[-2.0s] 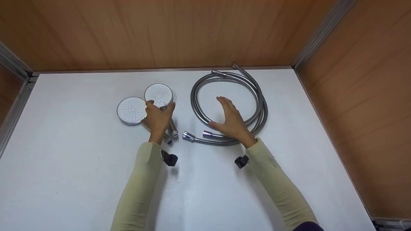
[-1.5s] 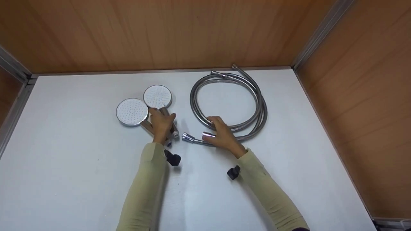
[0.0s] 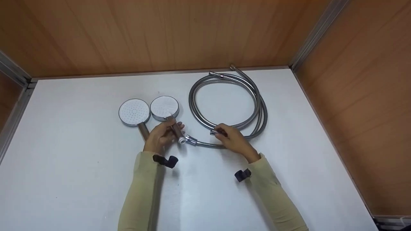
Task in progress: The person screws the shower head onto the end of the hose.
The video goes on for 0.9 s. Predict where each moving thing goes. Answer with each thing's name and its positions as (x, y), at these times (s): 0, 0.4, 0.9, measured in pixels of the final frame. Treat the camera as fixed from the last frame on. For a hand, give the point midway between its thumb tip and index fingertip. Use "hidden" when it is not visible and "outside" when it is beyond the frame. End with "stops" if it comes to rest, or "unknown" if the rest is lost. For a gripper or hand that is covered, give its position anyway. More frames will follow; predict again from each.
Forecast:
chrome shower head with white round face: (168, 116) (168, 116) (157, 117)

